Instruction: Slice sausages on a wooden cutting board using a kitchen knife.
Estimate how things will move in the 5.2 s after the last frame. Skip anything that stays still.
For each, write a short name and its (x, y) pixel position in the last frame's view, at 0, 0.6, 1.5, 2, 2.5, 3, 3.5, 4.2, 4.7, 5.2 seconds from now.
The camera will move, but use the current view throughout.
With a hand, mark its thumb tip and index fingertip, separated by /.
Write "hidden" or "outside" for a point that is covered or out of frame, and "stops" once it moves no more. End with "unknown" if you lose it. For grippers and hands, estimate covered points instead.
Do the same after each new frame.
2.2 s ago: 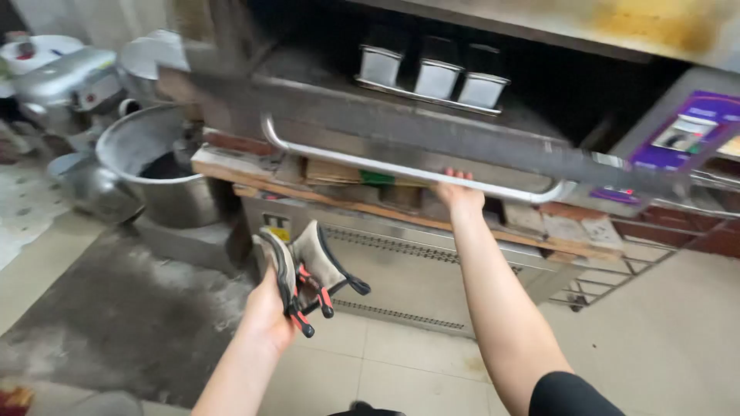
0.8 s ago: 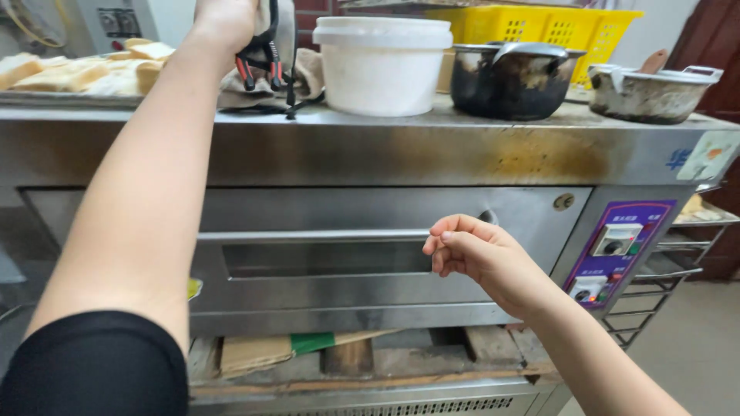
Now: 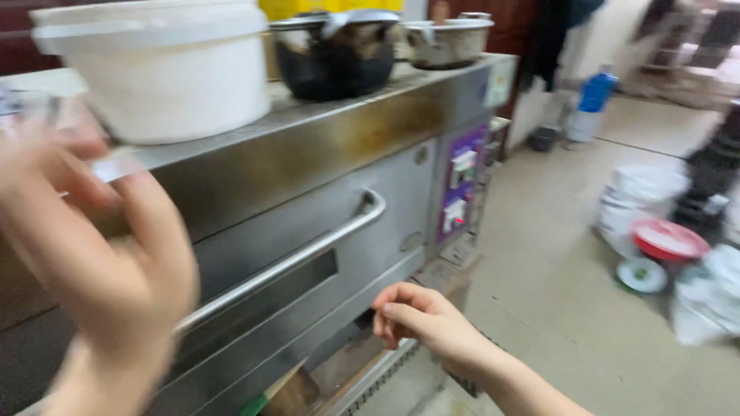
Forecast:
left hand: (130, 184)/(94, 160) outside outside outside outside outside unknown
right hand: (387, 305)/(378, 311) outside unknown

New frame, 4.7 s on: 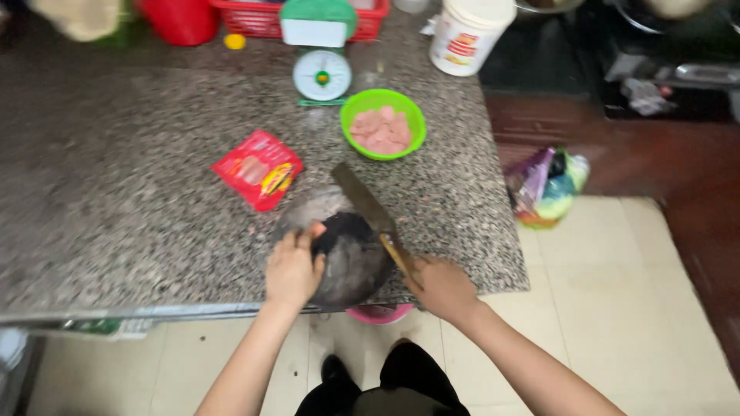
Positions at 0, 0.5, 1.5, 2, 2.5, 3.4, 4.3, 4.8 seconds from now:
kitchen knife with wooden handle: (375, 216) (372, 224) (347, 209) (348, 220) (324, 224) stops
pink sausage: (312, 232) (314, 234) (321, 220) (325, 223) hidden hidden hidden hidden
left hand: (322, 259)/(309, 232) (321, 231)/(315, 228) (323, 220)/(321, 220) stops
right hand: (406, 280)/(414, 263) (421, 256)/(420, 249) (377, 241)/(371, 215) (371, 234)/(366, 213) (366, 247)/(358, 224) (369, 254)/(361, 230) (370, 254)/(361, 231) (367, 248)/(359, 229)

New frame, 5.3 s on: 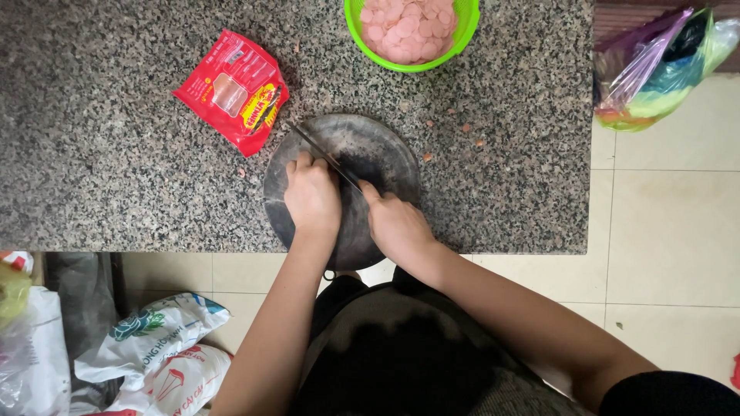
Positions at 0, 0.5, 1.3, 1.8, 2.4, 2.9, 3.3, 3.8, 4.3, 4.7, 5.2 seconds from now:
kitchen knife with wooden handle: (333, 163) (324, 156) (313, 143) (342, 172) (340, 168) (327, 158) (318, 147) (347, 170) (346, 177) (339, 169) (326, 157)
left hand: (329, 176)/(327, 173) (328, 176)/(327, 171) (327, 175)/(328, 172) (330, 162)/(326, 169) (329, 169)/(328, 168) (327, 172)/(327, 167) (326, 172)/(326, 171) (328, 168)/(325, 171) (332, 161)/(325, 174) (327, 171)/(325, 173) (326, 178)/(326, 173)
right hand: (374, 211)/(365, 182) (367, 205)/(357, 173) (360, 195)/(348, 165) (389, 231)/(379, 195) (385, 224)/(374, 191) (373, 206)/(363, 180) (365, 196)/(354, 174) (389, 222)/(380, 192) (393, 233)/(382, 201) (386, 225)/(375, 196) (368, 201)/(358, 179)

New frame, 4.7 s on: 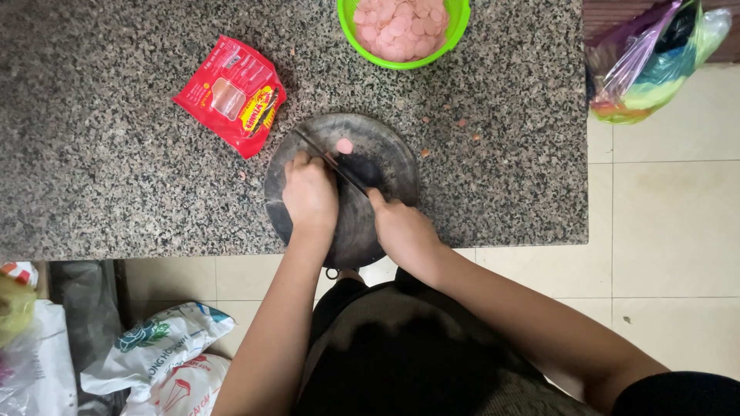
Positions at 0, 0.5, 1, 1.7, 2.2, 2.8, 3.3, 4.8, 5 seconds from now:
kitchen knife with wooden handle: (338, 165) (324, 155) (326, 155) (351, 180) (342, 171) (325, 155) (338, 167) stops
right hand: (387, 219)/(374, 191) (367, 197)/(357, 176) (373, 200)/(361, 177) (402, 234)/(387, 200) (392, 231)/(381, 201) (367, 202)/(359, 178) (381, 213)/(372, 191) (384, 221)/(374, 196) (380, 216)/(372, 194)

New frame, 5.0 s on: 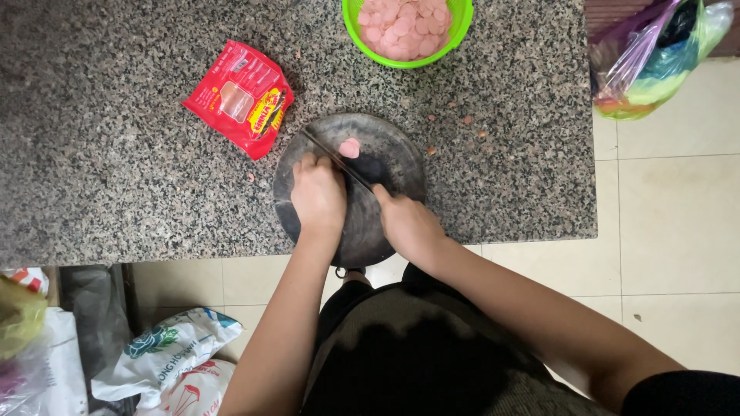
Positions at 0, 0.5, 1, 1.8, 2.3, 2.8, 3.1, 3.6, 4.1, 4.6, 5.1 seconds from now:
kitchen knife with wooden handle: (342, 164) (333, 158) (353, 173) (360, 180) (345, 167) (364, 185) (353, 174) (336, 161) (359, 177) (361, 183) (355, 177)
right hand: (389, 213)/(380, 191) (378, 201)/(369, 180) (395, 220)/(386, 195) (405, 231)/(393, 204) (393, 214)/(382, 194) (415, 234)/(397, 204) (405, 226)/(390, 202) (381, 202)/(369, 181) (402, 229)/(391, 202) (410, 237)/(394, 203) (406, 231)/(390, 202)

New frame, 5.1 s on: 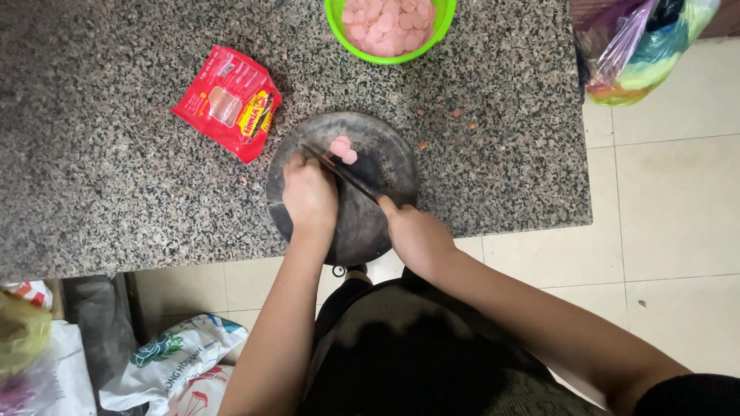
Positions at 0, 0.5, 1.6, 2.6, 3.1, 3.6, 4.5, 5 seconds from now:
kitchen knife with wooden handle: (346, 174) (330, 163) (351, 181) (328, 164) (325, 161) (332, 168) (325, 161) (363, 119)
pink sausage: hidden hidden hidden hidden hidden (320, 168) (313, 190) hidden
left hand: (325, 165)/(321, 172) (325, 171)/(324, 169) (327, 166)/(324, 173) (324, 173)/(324, 169) (321, 171)/(320, 171) (320, 179)/(315, 170) (316, 195)/(305, 190) (344, 160)/(325, 142)
right hand: (399, 225)/(382, 198) (382, 206)/(368, 185) (401, 229)/(387, 201) (375, 202)/(362, 180) (366, 202)/(359, 181) (356, 201)/(348, 177) (364, 199)/(355, 179) (393, 153)/(404, 145)

